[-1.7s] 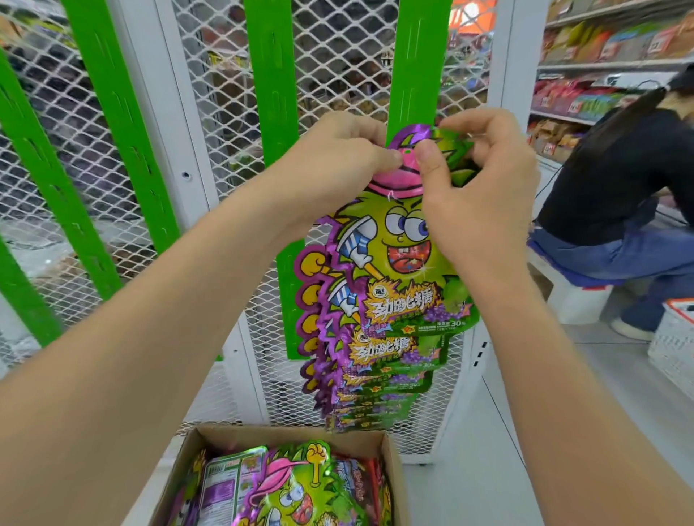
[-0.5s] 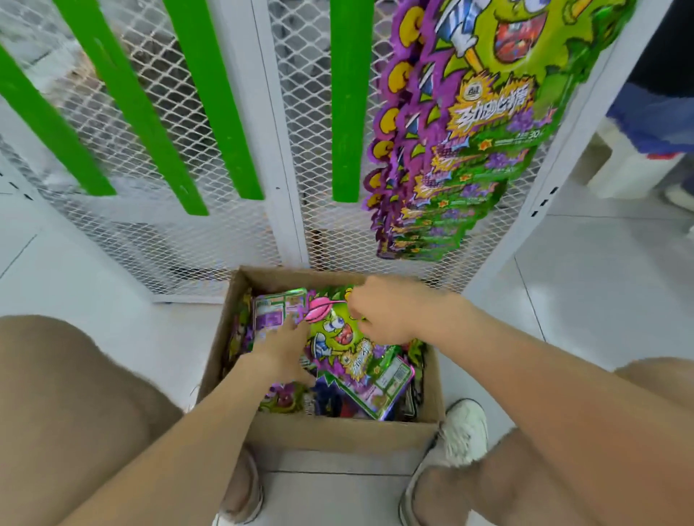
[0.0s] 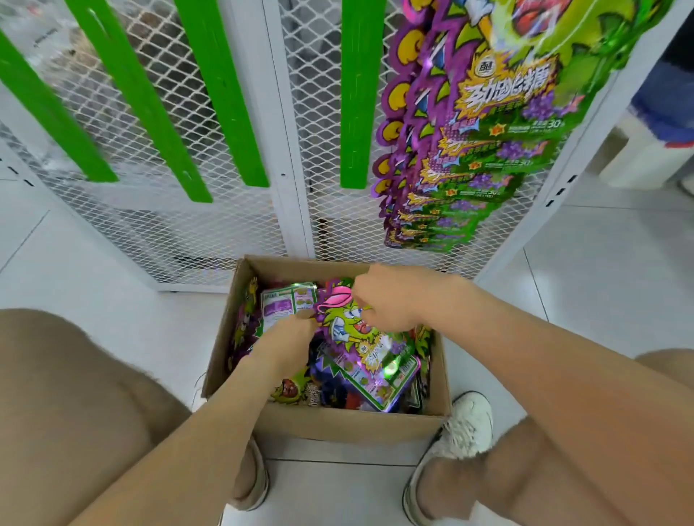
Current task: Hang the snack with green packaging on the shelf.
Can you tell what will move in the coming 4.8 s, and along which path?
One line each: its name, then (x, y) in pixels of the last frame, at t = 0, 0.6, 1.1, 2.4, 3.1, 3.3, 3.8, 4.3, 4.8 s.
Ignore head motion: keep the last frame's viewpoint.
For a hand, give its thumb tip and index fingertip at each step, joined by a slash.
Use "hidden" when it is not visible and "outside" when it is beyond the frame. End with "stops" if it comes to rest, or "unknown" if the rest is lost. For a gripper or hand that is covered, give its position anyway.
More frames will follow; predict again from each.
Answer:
green and purple cartoon candy packet: (356, 334) (332, 301) (449, 102) outside outside outside outside outside outside
left hand: (294, 340)/(308, 333) (333, 214)/(326, 205) (381, 39)/(386, 54) outside outside outside outside outside (359, 280)/(366, 271)
right hand: (367, 304)/(377, 303) (353, 250)/(378, 252) (438, 54)/(448, 51) outside outside outside outside outside (414, 291)/(432, 295)

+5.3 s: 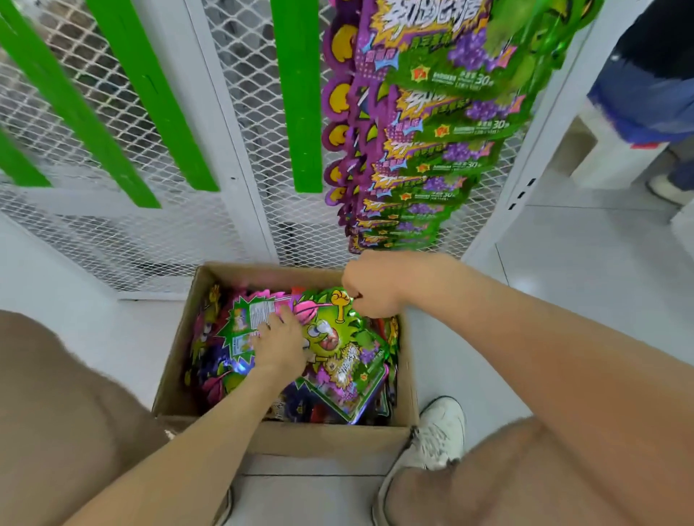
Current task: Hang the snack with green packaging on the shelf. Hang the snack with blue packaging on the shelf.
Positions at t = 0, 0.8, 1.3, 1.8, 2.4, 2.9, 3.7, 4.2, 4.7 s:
green and purple cartoon candy packet: (336, 342) (346, 237) outside outside outside outside outside stops
blue and pink cartoon candy packet: hidden (334, 375) (334, 375) (334, 375) (334, 375) (334, 375) (334, 375) (326, 360) (279, 304)
left hand: (312, 352)/(278, 307) (320, 201)/(330, 183) outside unknown
right hand: (361, 297)/(372, 297) (364, 150)/(366, 175) unknown

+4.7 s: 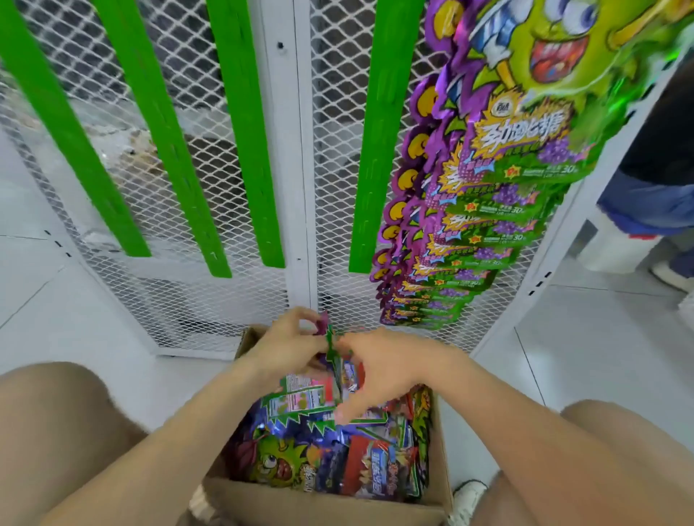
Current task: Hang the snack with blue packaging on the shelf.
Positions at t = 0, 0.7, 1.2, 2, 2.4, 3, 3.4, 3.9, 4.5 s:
blue and pink cartoon candy packet: (336, 371) (367, 318) (403, 330) (412, 341) (409, 339) (372, 327) (340, 352) (335, 364) (339, 388)
green plastic hanging strip: (383, 136) (383, 136) (388, 109) (383, 104) (368, 101) (357, 140) (349, 151) (352, 163) (363, 171)
left hand: (326, 347)/(322, 325) (357, 233)/(351, 256) (380, 216)/(358, 214) (395, 215)/(345, 201) (372, 227)/(338, 200) (365, 252)/(337, 272) (343, 276)/(303, 300) (343, 292)/(338, 313) (331, 304)/(331, 324)
right hand: (336, 416)/(339, 356) (380, 261)/(413, 288) (403, 270)/(422, 283) (411, 282)/(425, 291) (405, 285)/(428, 299) (388, 297)/(412, 309) (353, 305)/(369, 321) (349, 304)/(365, 313) (340, 301)/(376, 325)

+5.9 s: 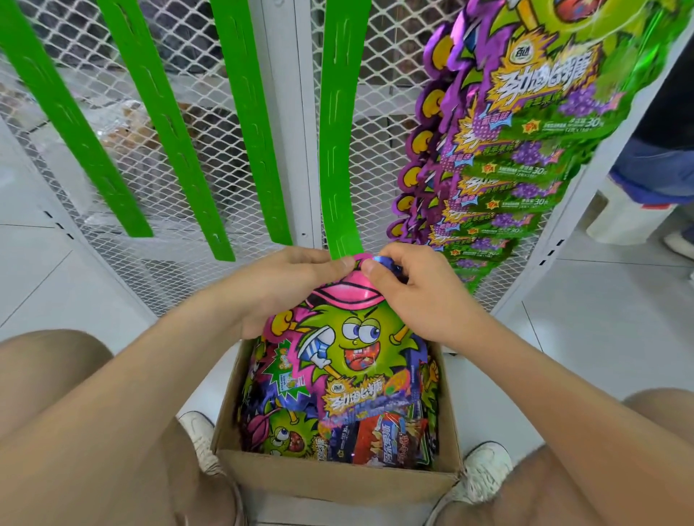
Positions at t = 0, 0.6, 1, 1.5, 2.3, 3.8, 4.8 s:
blue and pink cartoon candy packet: (356, 347) (356, 353) (359, 313) (338, 289) stops
blue and pink cartoon candy packet: (282, 374) (282, 374) (282, 374) (304, 389) (290, 371) (386, 275) (348, 256)
green plastic hanging strip: (337, 130) (366, 143) (355, 163) (355, 163) (355, 163) (400, 62) (390, 50)
left hand: (365, 255)/(348, 267) (354, 277)/(345, 298) (343, 278)/(341, 276) (319, 346)/(331, 341) (292, 316)/(300, 291) (377, 211)/(359, 241) (324, 256)/(325, 213)
right hand: (365, 261)/(387, 286) (359, 288)/(389, 302) (394, 330)/(410, 318) (328, 409)/(327, 368) (349, 330)/(358, 334) (394, 224)/(396, 214) (377, 270)/(380, 262)

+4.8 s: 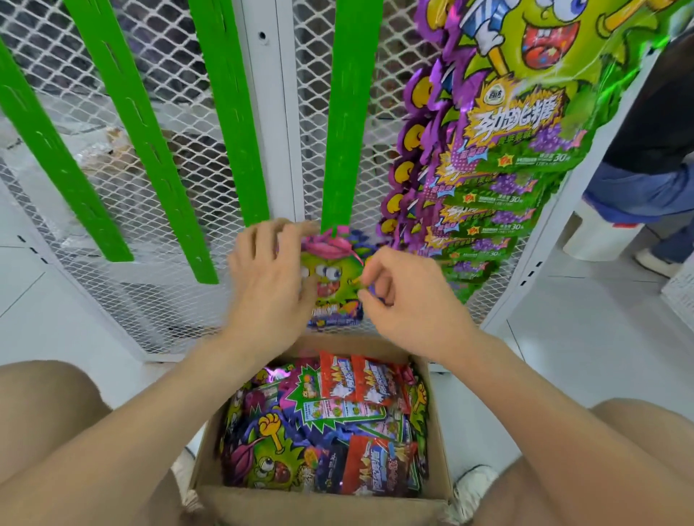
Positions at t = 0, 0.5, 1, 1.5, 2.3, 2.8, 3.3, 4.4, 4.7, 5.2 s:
small red candy packet: (339, 377) (339, 377) (305, 355) (257, 343) (236, 282) (241, 325) (222, 389) (234, 368) (231, 371) (184, 277)
green plastic hanging strip: (150, 146) (150, 146) (150, 146) (150, 146) (116, 67) (126, 119) (136, 166) (175, 176) (181, 184) (130, 110)
right hand: (364, 293)/(367, 285) (346, 400)/(344, 372) (319, 365)/(320, 373) (311, 293)/(302, 283) (244, 257)/(257, 269) (254, 293)/(249, 294) (229, 355)/(247, 370) (237, 319)/(257, 343) (242, 349)/(267, 366) (314, 400)/(326, 383)

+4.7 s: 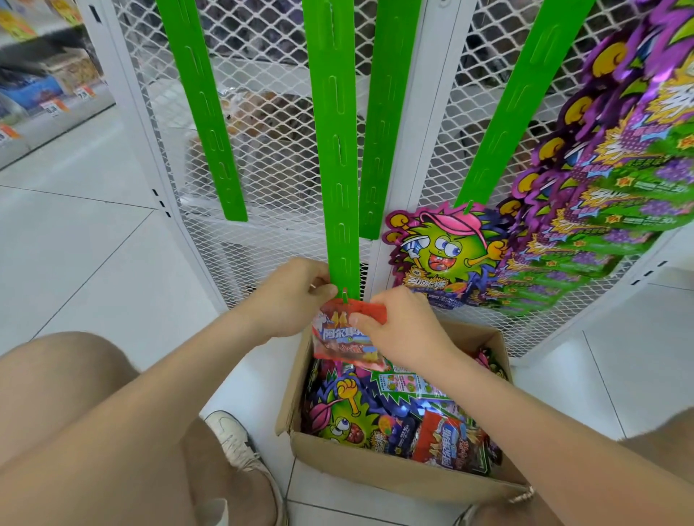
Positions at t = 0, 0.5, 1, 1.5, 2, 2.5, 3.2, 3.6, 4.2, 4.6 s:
small red candy packet: (349, 334) (313, 240) stops
blue and pink cartoon candy packet: (407, 385) (407, 385) (389, 362) (408, 353) (500, 276) (553, 254) (538, 239) (525, 257) (527, 274) (516, 268)
green plastic hanging strip: (518, 103) (518, 103) (518, 103) (518, 103) (518, 103) (567, 46) (604, 22) (591, 45) (598, 40) (576, 59)
green plastic hanging strip: (337, 152) (306, 77) stops
left hand: (329, 286)/(328, 298) (304, 308)/(278, 271) (344, 348)/(326, 335) (380, 302)/(377, 302) (475, 225)/(452, 223) (490, 169)/(479, 180) (492, 188)/(494, 209) (479, 203)/(474, 220) (491, 185)/(488, 215) (471, 205)/(461, 222)
right hand: (354, 315)/(379, 334) (397, 374)/(407, 359) (396, 381)/(392, 377) (428, 313)/(414, 295) (480, 226)/(485, 238) (524, 219)/(542, 232) (512, 187)/(515, 202) (495, 208)/(529, 234) (506, 200)/(526, 226) (486, 219)/(504, 241)

